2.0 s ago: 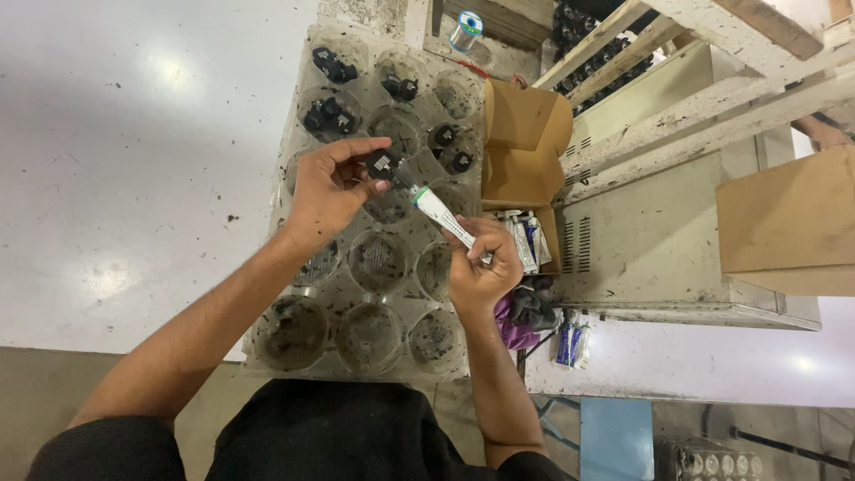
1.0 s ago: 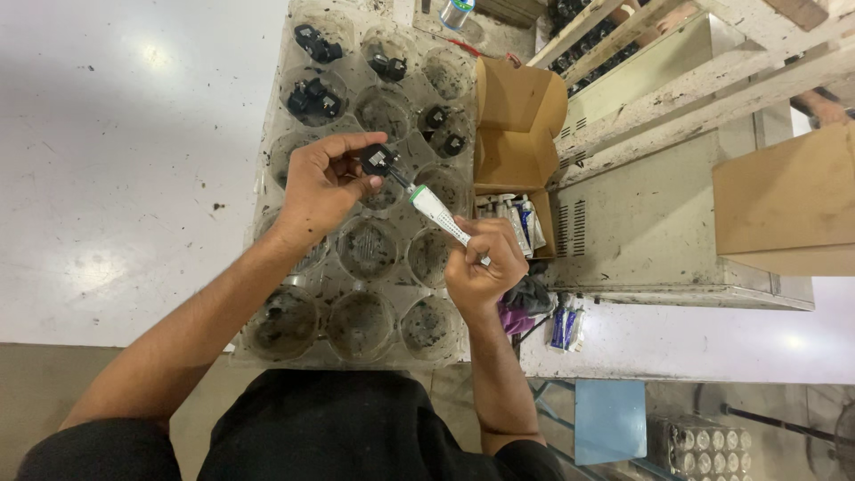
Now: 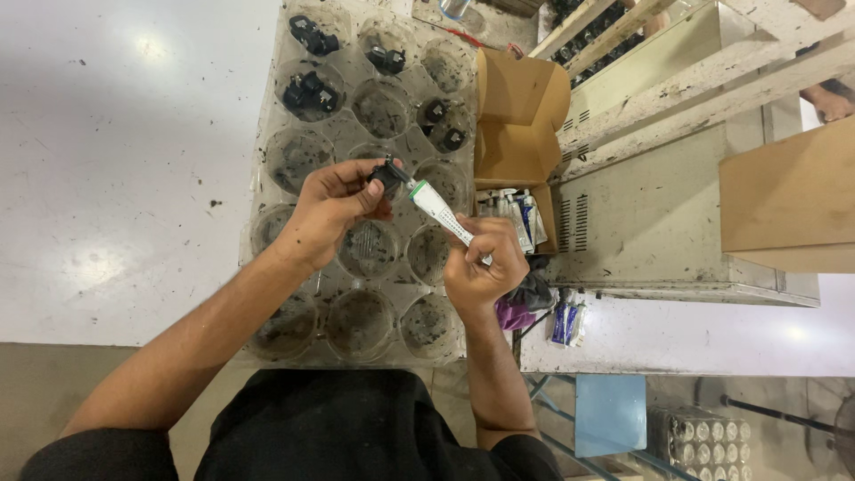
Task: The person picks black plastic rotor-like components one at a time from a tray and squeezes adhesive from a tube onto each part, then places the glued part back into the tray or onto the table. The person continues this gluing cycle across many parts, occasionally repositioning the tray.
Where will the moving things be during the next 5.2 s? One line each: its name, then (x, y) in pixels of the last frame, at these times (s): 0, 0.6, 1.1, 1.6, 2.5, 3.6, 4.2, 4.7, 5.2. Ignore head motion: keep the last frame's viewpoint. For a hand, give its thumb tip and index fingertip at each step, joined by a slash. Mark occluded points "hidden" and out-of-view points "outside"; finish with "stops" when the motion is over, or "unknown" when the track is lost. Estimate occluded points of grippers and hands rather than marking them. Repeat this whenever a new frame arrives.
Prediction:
white and blue adhesive tube: (440, 211) (438, 214) (482, 215) (488, 237) (479, 231) (454, 234) (439, 242) stops
black plastic rotor part: (383, 178) (380, 179) (361, 64) (377, 32) (378, 41) (382, 33) stops
black plastic rotor part: (378, 56) (378, 56) (378, 56) (378, 56) hidden (377, 170) (376, 182) stops
left hand: (380, 185)/(393, 169) (371, 179)/(392, 172) (368, 82)/(358, 52) (369, 38)/(382, 16) (378, 73)/(368, 28) (388, 194)/(387, 151) (377, 206)/(388, 163) (385, 213)/(394, 169) (384, 211)/(392, 170)
right hand: (458, 226)/(474, 254) (457, 226)/(476, 254) (485, 227)/(509, 249) (490, 247)/(510, 268) (481, 243)/(503, 262) (462, 248)/(493, 276) (454, 253)/(476, 286) (460, 260)/(481, 294) (462, 257)/(481, 292)

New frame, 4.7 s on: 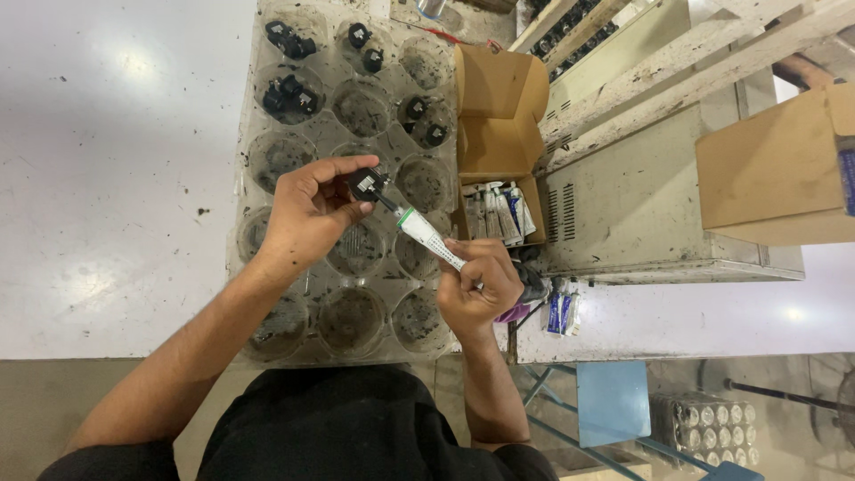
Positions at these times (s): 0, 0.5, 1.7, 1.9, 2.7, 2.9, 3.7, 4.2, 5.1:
white and blue adhesive tube: (429, 238) (429, 237) (433, 239) (453, 232) (493, 249) (491, 246) (496, 247) (481, 252) (484, 247)
black plastic rotor part: (366, 183) (364, 183) (371, 205) (368, 184) (362, 35) (356, 43) (353, 51) stops
black plastic rotor part: (373, 60) (373, 60) (373, 60) (373, 60) (373, 60) (373, 60) (373, 60) (377, 58) (390, 63)
left hand: (370, 209)/(375, 165) (368, 207)/(373, 166) (364, 206)/(385, 194) (367, 189)/(375, 169) (366, 52)/(341, 34) (357, 63)/(328, 53) (343, 24)/(333, 25) (370, 68)/(378, 37) (389, 86)/(379, 50)
right hand: (446, 250)/(467, 281) (447, 248)/(467, 280) (446, 246)/(470, 282) (460, 243)/(485, 275) (496, 258)/(516, 286) (494, 256)/(514, 282) (498, 259)/(515, 282) (485, 264)/(502, 286) (488, 262)/(509, 280)

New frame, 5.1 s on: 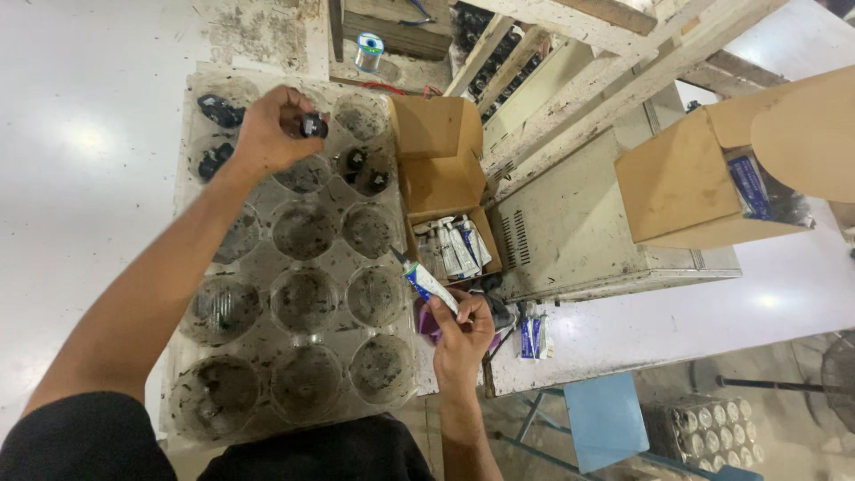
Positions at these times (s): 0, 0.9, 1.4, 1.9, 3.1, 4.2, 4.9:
white and blue adhesive tube: (432, 287) (343, 235) (346, 245) (348, 251) (363, 255) (388, 258) (422, 287)
black plastic rotor part: (313, 126) (260, 202) (271, 213) (274, 218) (300, 240) (283, 175) (314, 118)
left hand: (322, 144)/(308, 112) (283, 217)/(275, 179) (292, 227)/(289, 190) (295, 234)/(293, 198) (307, 236)/(318, 222) (301, 186)/(290, 163) (318, 129)/(317, 105)
right hand: (437, 302)/(459, 318) (354, 243)/(385, 263) (362, 252)/(384, 274) (368, 258)/(387, 284) (386, 270)/(401, 294) (397, 269)/(423, 294) (425, 295)/(445, 318)

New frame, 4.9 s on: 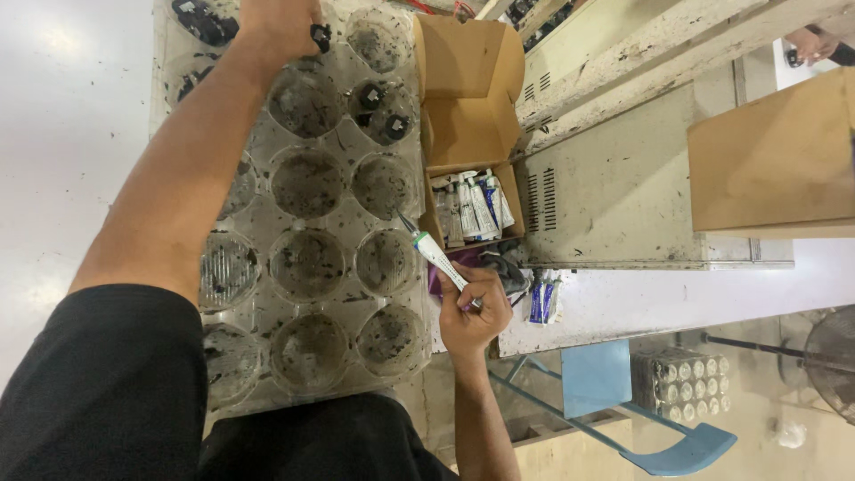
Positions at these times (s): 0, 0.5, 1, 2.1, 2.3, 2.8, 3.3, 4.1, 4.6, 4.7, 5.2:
white and blue adhesive tube: (441, 261) (434, 249) (415, 253) (410, 226) (413, 232) (411, 247) (412, 252) stops
black plastic rotor part: hidden (192, 96) (213, 77) (289, 140) (320, 177) (328, 186) (334, 195) (338, 196) (353, 207) (353, 215) (352, 222)
left hand: (323, 49)/(322, 16) (250, 37)/(243, 21) (230, 87)/(192, 84) (308, 163)/(291, 134) (339, 196)/(323, 143) (332, 203)/(336, 157) (336, 215)/(346, 167) (340, 215)/(347, 168) (349, 215)/(357, 182) (348, 216)/(361, 189) (344, 222)/(364, 202)
right hand: (443, 269)/(465, 297) (437, 259)/(461, 284) (418, 263)/(445, 289) (414, 246)/(451, 262) (420, 249)/(455, 271) (424, 259)/(454, 296) (437, 264)/(454, 303) (441, 267)/(457, 305) (438, 261)/(462, 303) (435, 263)/(460, 304) (447, 268)/(461, 303)

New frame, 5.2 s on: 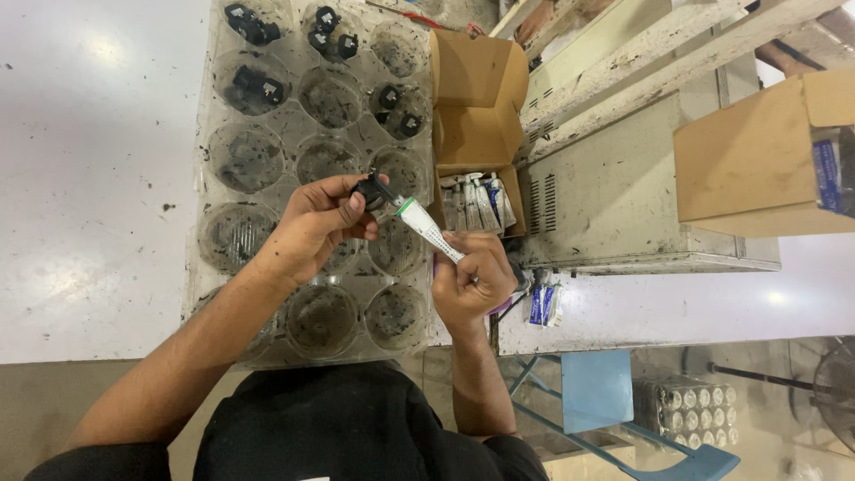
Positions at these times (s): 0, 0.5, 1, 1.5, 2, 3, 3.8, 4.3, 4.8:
white and blue adhesive tube: (427, 228) (424, 228) (455, 240) (451, 246) (448, 244) (453, 236) (391, 224) (387, 231) (387, 237)
black plastic rotor part: (370, 194) (360, 191) (239, 53) (261, 49) (232, 79) hidden (221, 85) stops
black plastic rotor part: (271, 91) (271, 91) (271, 91) (271, 91) (271, 91) (262, 61) (318, 164) (316, 176) (314, 185)
left hand: (362, 198)/(380, 184) (351, 191)/(370, 179) (244, 69)/(224, 47) (267, 57)/(247, 39) (244, 94)/(215, 77) (269, 80)/(268, 53) (327, 189)/(325, 144) (325, 200)/(324, 156) (325, 211)/(325, 167)
right hand: (452, 246)/(464, 276) (440, 241)/(465, 272) (459, 253)/(483, 284) (455, 259)/(476, 288) (451, 258)/(472, 287) (458, 250)/(477, 276) (399, 235)/(429, 265) (407, 242)/(425, 273) (409, 249)/(427, 279)

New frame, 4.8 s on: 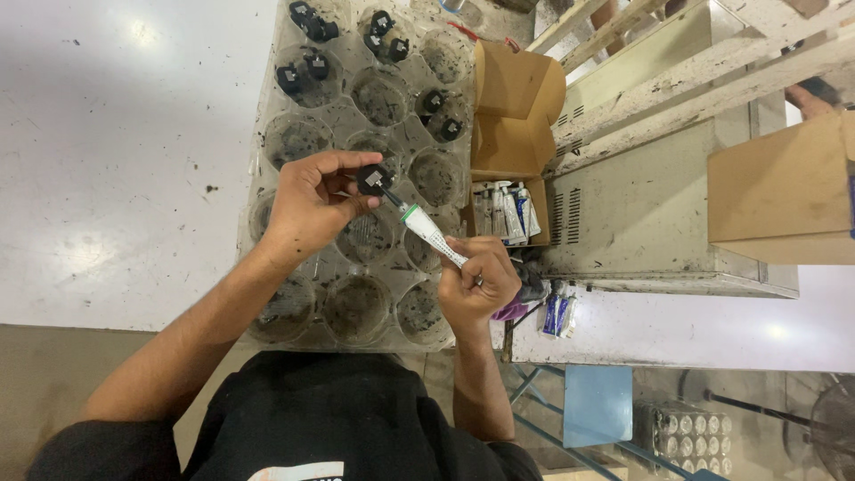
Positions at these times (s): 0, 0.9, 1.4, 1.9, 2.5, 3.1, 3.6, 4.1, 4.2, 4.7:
white and blue adhesive tube: (432, 235) (433, 238) (429, 238) (454, 238) (468, 253) (481, 282) (548, 344) (634, 463) (642, 478) (625, 432)
black plastic rotor part: (374, 179) (381, 202) (373, 198) (342, 131) (299, 73) (303, 85) (314, 70) hidden hidden hidden
left hand: (375, 205)/(380, 163) (374, 212)/(385, 190) (365, 206)/(383, 191) (342, 152)/(337, 120) (297, 92)/(297, 59) (295, 100)/(310, 75) (323, 96)/(323, 61) (590, 458)/(599, 426) outside/(624, 461) (619, 428)/(614, 434)
right hand: (451, 248)/(468, 278) (450, 251)/(469, 288) (448, 254)/(467, 287) (456, 247)/(482, 281) (469, 264)/(491, 298) (480, 293)/(498, 326) (547, 356)/(559, 386) (632, 477)/outside outside (634, 463)/(645, 468)

